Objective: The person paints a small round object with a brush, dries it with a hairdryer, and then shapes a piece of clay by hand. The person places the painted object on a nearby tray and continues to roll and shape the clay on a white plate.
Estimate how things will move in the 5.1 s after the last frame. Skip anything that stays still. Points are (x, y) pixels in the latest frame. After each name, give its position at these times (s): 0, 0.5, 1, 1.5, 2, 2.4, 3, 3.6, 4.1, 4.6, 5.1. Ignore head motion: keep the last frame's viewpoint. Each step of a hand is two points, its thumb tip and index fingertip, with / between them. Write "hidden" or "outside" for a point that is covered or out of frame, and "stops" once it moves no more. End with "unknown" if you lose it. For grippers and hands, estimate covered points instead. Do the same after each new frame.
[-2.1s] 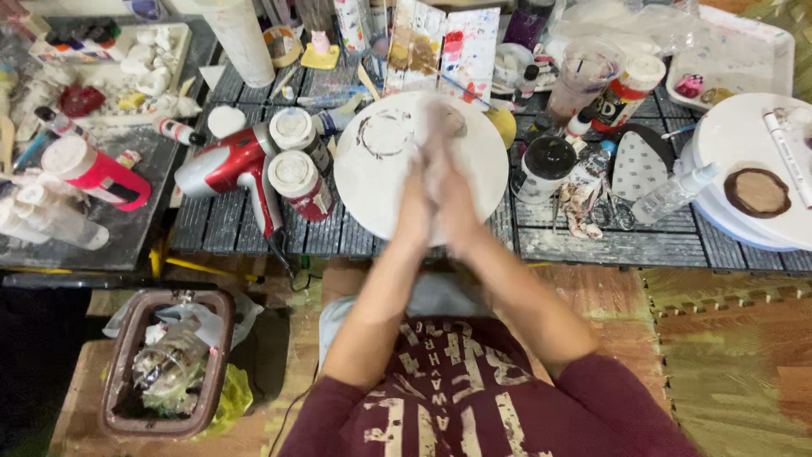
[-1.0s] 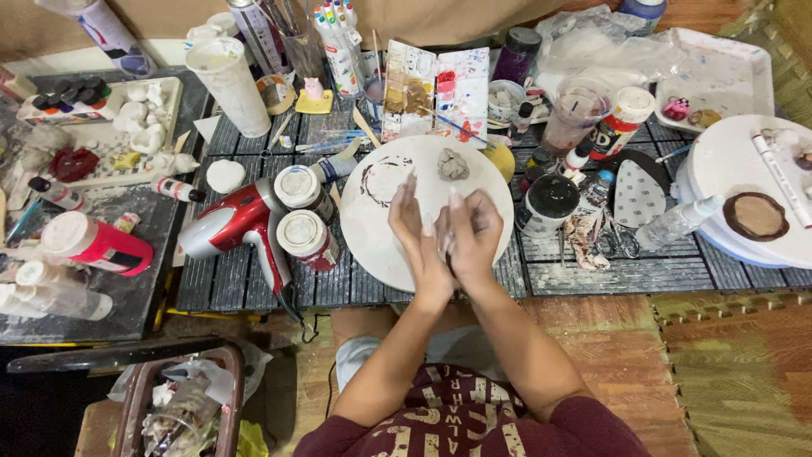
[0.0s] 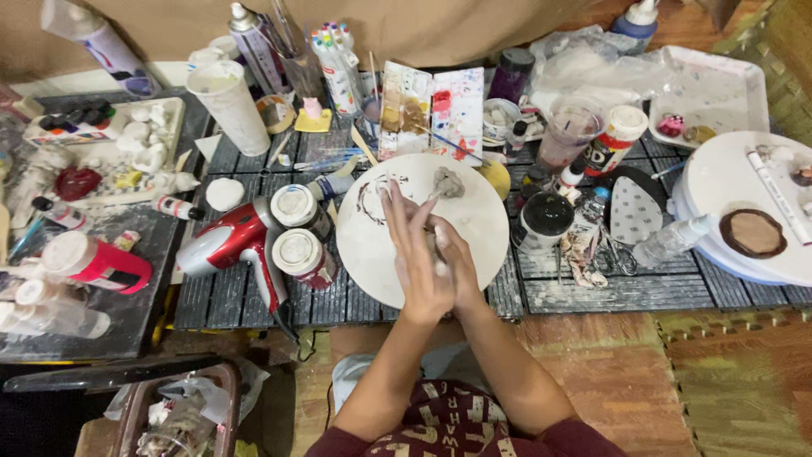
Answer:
grey clay ball: (436, 254) (469, 270) (421, 284) (454, 273) (434, 279) (464, 305) (447, 258) (434, 270) (438, 318) (434, 312) (431, 308)
left hand: (443, 235)/(429, 193) (466, 305)/(436, 263) (407, 250)/(423, 197) (416, 240)/(441, 209) (387, 240)/(425, 211) (419, 236)/(453, 223) (424, 240)/(444, 228) (404, 237)/(426, 216) (402, 261)/(436, 225) (434, 256)/(451, 241) (434, 255)/(454, 234)
right hand: (446, 236)/(418, 208) (492, 238)/(469, 265) (415, 265)/(422, 194) (416, 263)/(412, 206) (407, 293)/(414, 237) (436, 271)/(467, 200) (413, 267)/(404, 190) (403, 281)/(402, 225) (428, 310)/(437, 231) (438, 294)/(423, 230) (414, 319)/(405, 248)

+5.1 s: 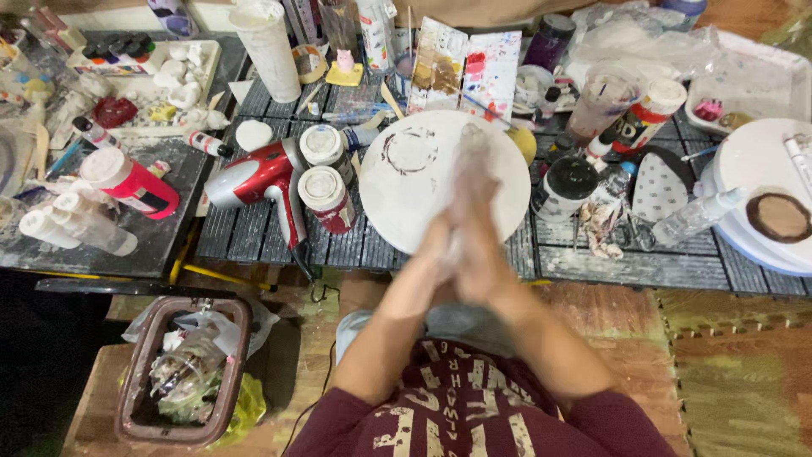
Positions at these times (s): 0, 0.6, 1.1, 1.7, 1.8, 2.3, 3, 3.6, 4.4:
grey clay ball: (453, 251) (430, 235) (437, 241) (445, 247) (463, 237) (464, 242) (472, 233) (470, 246) (475, 243)
left hand: (459, 206)/(480, 191) (446, 194)/(454, 159) (446, 188)/(466, 172) (453, 179)/(484, 163) (458, 180)/(486, 165) (462, 199)/(492, 184) (451, 192)/(465, 179) (444, 206)/(472, 178) (449, 194)/(481, 179)
right hand: (439, 247)/(438, 180) (444, 215)/(443, 160) (445, 219)/(451, 172) (457, 208)/(494, 140) (461, 199)/(483, 135) (456, 229)/(453, 165) (461, 212)/(448, 162) (441, 243)/(448, 201) (434, 264)/(428, 202)

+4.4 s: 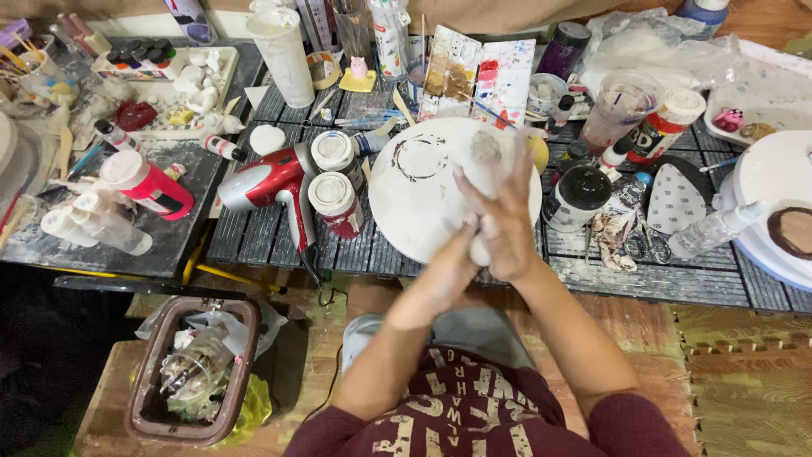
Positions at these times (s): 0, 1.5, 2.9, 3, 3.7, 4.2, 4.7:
grey clay ball: (481, 249) (479, 242) (493, 245) (447, 273) (467, 251) (482, 236) (472, 245)
left hand: (456, 199)/(488, 185) (427, 209)/(489, 206) (480, 216)/(495, 209) (463, 208)/(497, 197) (453, 203)/(480, 190) (454, 203)/(473, 193) (440, 202)/(472, 182)
right hand: (439, 268)/(435, 206) (439, 248)/(475, 177) (455, 264)/(453, 206) (448, 264)/(443, 212) (455, 274)/(445, 209) (468, 229)/(465, 180) (442, 261)/(453, 207)

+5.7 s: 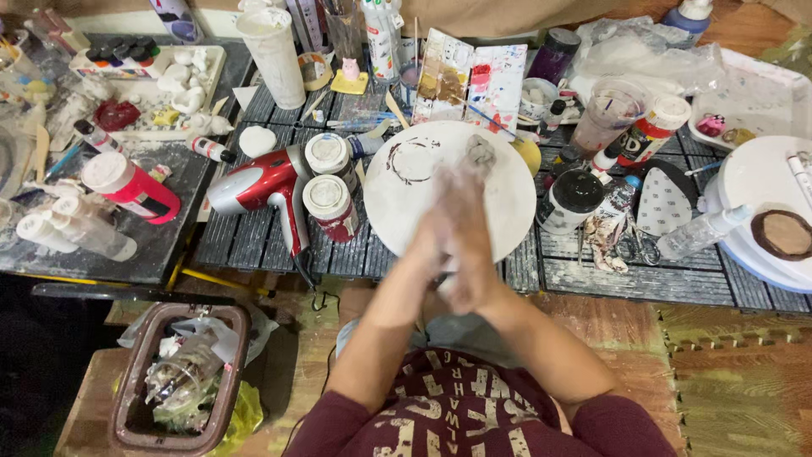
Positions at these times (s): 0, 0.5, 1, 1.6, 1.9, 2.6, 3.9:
grey clay ball: (449, 267) (469, 229) (468, 256) (464, 243) (458, 260) hidden (451, 244)
left hand: (445, 179)/(480, 173) (431, 184)/(468, 174) (406, 190)/(458, 160) (444, 201)/(472, 196) (453, 202)/(483, 188) (455, 208)/(475, 202) (447, 215)/(468, 212)
right hand: (442, 263)/(449, 169) (433, 232)/(461, 166) (444, 234)/(460, 188) (453, 265)/(443, 175) (458, 279)/(446, 190) (452, 285)/(436, 202) (457, 238)/(444, 185)

